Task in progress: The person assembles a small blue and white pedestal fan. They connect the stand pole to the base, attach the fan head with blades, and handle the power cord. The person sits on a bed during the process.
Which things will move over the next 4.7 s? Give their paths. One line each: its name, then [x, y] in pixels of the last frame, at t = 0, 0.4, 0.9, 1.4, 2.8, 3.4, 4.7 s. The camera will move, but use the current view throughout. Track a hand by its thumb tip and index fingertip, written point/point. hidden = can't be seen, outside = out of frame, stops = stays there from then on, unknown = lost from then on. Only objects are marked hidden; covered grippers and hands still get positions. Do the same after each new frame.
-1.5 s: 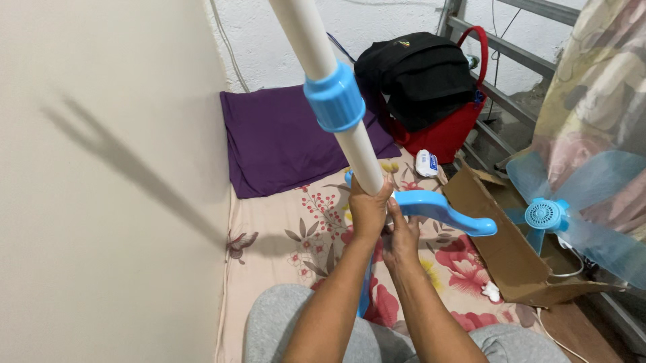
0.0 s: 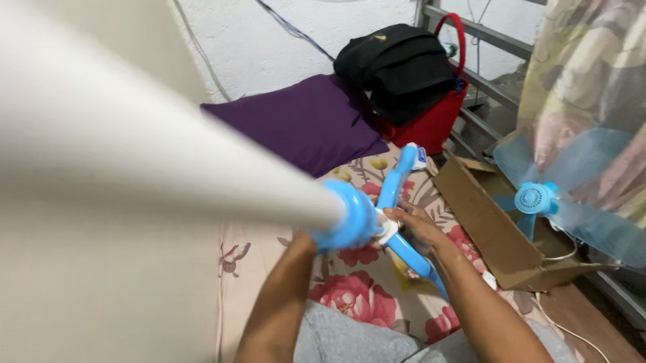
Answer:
blue and white fan stand: [343, 215] [318, 195] [350, 173] [354, 151] [381, 74] [379, 95] [384, 108]
left hand: [367, 220]/[363, 202] [400, 189]/[395, 171] [397, 224]/[386, 206] [404, 209]/[399, 208] [396, 171]/[385, 161] [356, 228]/[336, 208] [357, 196]/[327, 157]
right hand: [388, 210]/[380, 203] [386, 202]/[377, 208] [406, 191]/[396, 199] [412, 194]/[402, 209] [383, 239]/[389, 225] [403, 257]/[409, 245] [453, 104]/[443, 86]

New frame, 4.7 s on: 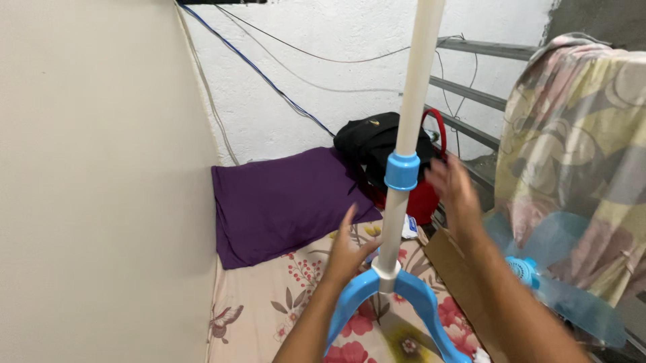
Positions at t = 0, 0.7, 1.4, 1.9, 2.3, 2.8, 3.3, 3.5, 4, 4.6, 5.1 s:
blue and white fan stand: [402, 171] [401, 164] [399, 164] [401, 166] [404, 166] [403, 168] [398, 165] [401, 166] [412, 163] [407, 159] [415, 160]
crumpled white wipe: [481, 356] [481, 356] [481, 356] [481, 356] [481, 356] [481, 356] [481, 356] [481, 356] [481, 356] [462, 313] [445, 277]
left hand: [378, 242]/[351, 207] [423, 175]/[411, 163] [421, 172]/[405, 159] [423, 175]/[407, 165] [428, 173]/[408, 164] [426, 176]/[407, 165] [419, 170]/[405, 162] [424, 176]/[401, 170] [425, 214]/[401, 184] [361, 291]/[351, 275] [348, 307]/[335, 290]
right hand: [458, 173]/[449, 159] [391, 70]/[396, 83] [390, 70]/[399, 77] [387, 73]/[395, 84] [390, 100]/[396, 102] [384, 100]/[405, 99] [394, 86]/[421, 89] [385, 101]/[398, 89] [418, 128]/[432, 111] [459, 336]/[463, 326] [438, 276]/[440, 267]

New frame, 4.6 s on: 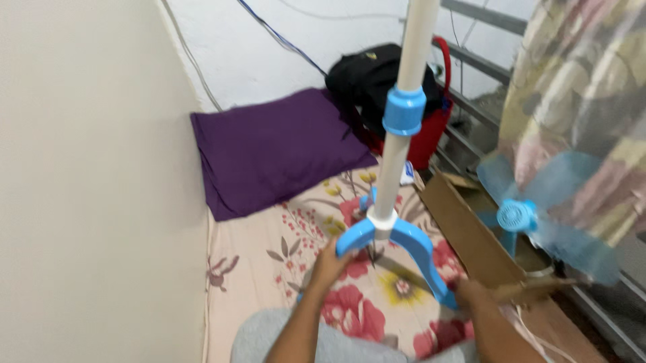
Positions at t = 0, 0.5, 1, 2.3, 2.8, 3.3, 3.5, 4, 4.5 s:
blue and white fan stand: [404, 112] [413, 113] [429, 110] [428, 105] [411, 116] [402, 118] [390, 119] [383, 119] [379, 117]
crumpled white wipe: [445, 256] [428, 230] hidden [337, 234] [384, 224] [394, 217] [389, 216] stops
left hand: [355, 252]/[345, 237] [342, 268]/[328, 252] [340, 267]/[330, 256] [327, 245]/[334, 240] [377, 211]/[359, 191] [392, 199]/[374, 191] [389, 198]/[372, 192] [388, 200]/[372, 202] [388, 198]/[373, 200]
right hand: [449, 288]/[452, 278] [433, 234]/[435, 224] [414, 234]/[412, 230] [348, 249]/[338, 237] [392, 231]/[389, 222] [396, 227]/[394, 222] [400, 225]/[397, 220] [401, 229]/[397, 223] [397, 225]/[391, 219]

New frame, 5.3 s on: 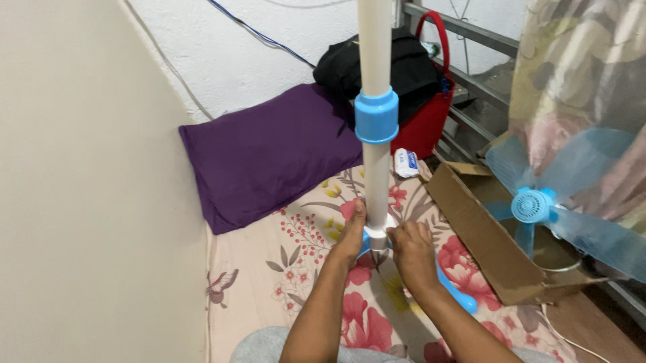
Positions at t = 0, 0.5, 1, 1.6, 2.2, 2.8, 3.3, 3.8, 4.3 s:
blue and white fan stand: [376, 117] [385, 109] [395, 112] [408, 112] [413, 118] [415, 124] [419, 126] [422, 120] [418, 116]
fan head with blue blades: [532, 206] [532, 206] [532, 206] [532, 206] [532, 206] [537, 200] [537, 149] [604, 50] [576, 96]
crumpled white wipe: [391, 226] [418, 133] outside [497, 212] [475, 277] hidden hidden hidden hidden
left hand: [357, 201]/[369, 202] [339, 108]/[367, 84] outside outside [441, 48]/[415, 52] [447, 56]/[421, 57] [456, 56]/[430, 57] [443, 47]/[435, 58] [461, 97]/[410, 58]
right hand: [392, 234]/[390, 231] [428, 136]/[429, 126] outside [508, 213]/[510, 217] [521, 241]/[530, 251] [526, 235]/[539, 236] [548, 198]/[552, 191] [604, 116]/[589, 108] [577, 153]/[572, 146]

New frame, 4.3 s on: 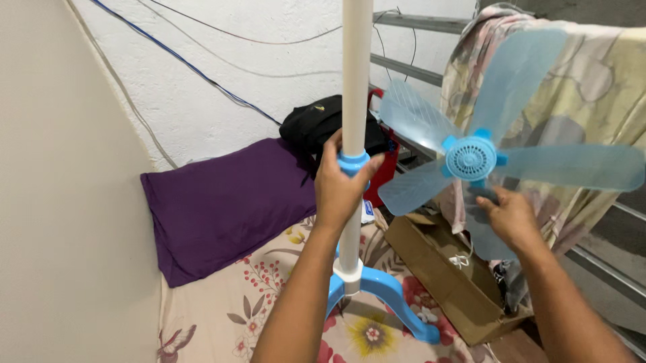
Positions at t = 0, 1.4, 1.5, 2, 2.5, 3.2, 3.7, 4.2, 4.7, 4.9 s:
blue and white fan stand: [353, 171] [288, 156] stops
fan head with blue blades: [471, 158] [436, 255] [436, 255] [398, 270] [392, 273] [390, 278] [376, 278] [370, 278] [371, 276] [378, 276]
left hand: [381, 159]/[346, 131] [344, 282]/[319, 262] [376, 298]/[355, 280] [394, 294]/[401, 297] [394, 303]/[396, 299] [374, 326]/[400, 330] [354, 333]/[392, 332] [348, 335]/[387, 328] [345, 333]/[385, 325] [350, 334]/[389, 328]
right hand: [478, 200]/[475, 194] [420, 289]/[416, 283] [418, 289]/[415, 283] [421, 301]/[405, 309] [407, 318]/[408, 305] [436, 320]/[429, 312] [388, 308]/[385, 306] [399, 340]/[394, 333] [403, 360]/[393, 347] [401, 295]/[398, 289]

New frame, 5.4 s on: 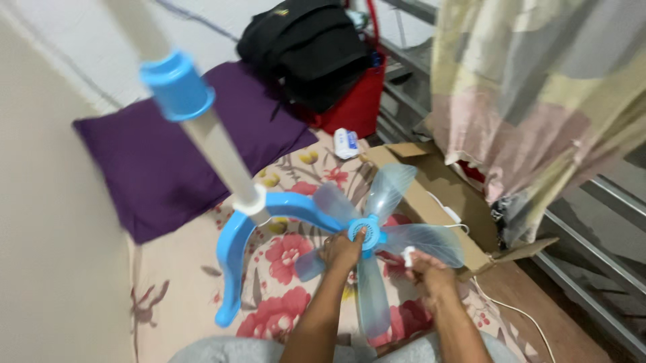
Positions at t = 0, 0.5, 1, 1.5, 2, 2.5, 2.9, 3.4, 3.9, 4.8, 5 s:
fan head with blue blades: [364, 233] [383, 233] [396, 237] [384, 260] [391, 254] [395, 257] [392, 260] [392, 272] [401, 279] [393, 298] [393, 297]
crumpled white wipe: [409, 256] [423, 244] [439, 239] [411, 240] [366, 261] [364, 263] [380, 260] [377, 265] [365, 276] [328, 309] [361, 283]
left hand: [364, 232]/[349, 235] [383, 231]/[370, 226] [396, 258]/[391, 244] [387, 278]/[365, 237] [384, 278]/[377, 242] [390, 278]/[363, 234] [383, 281]/[364, 231] [364, 335]/[352, 265] [298, 282]/[352, 259] [295, 283]/[330, 250] [293, 295]/[322, 258]
right hand: [418, 258]/[415, 253] [426, 245]/[427, 241] [449, 242]/[446, 235] [420, 243]/[421, 235] [373, 271]/[371, 261] [373, 279]/[366, 267] [382, 274]/[381, 264] [381, 274]/[382, 264] [366, 289]/[364, 280] [343, 322]/[341, 311] [367, 292]/[366, 282]

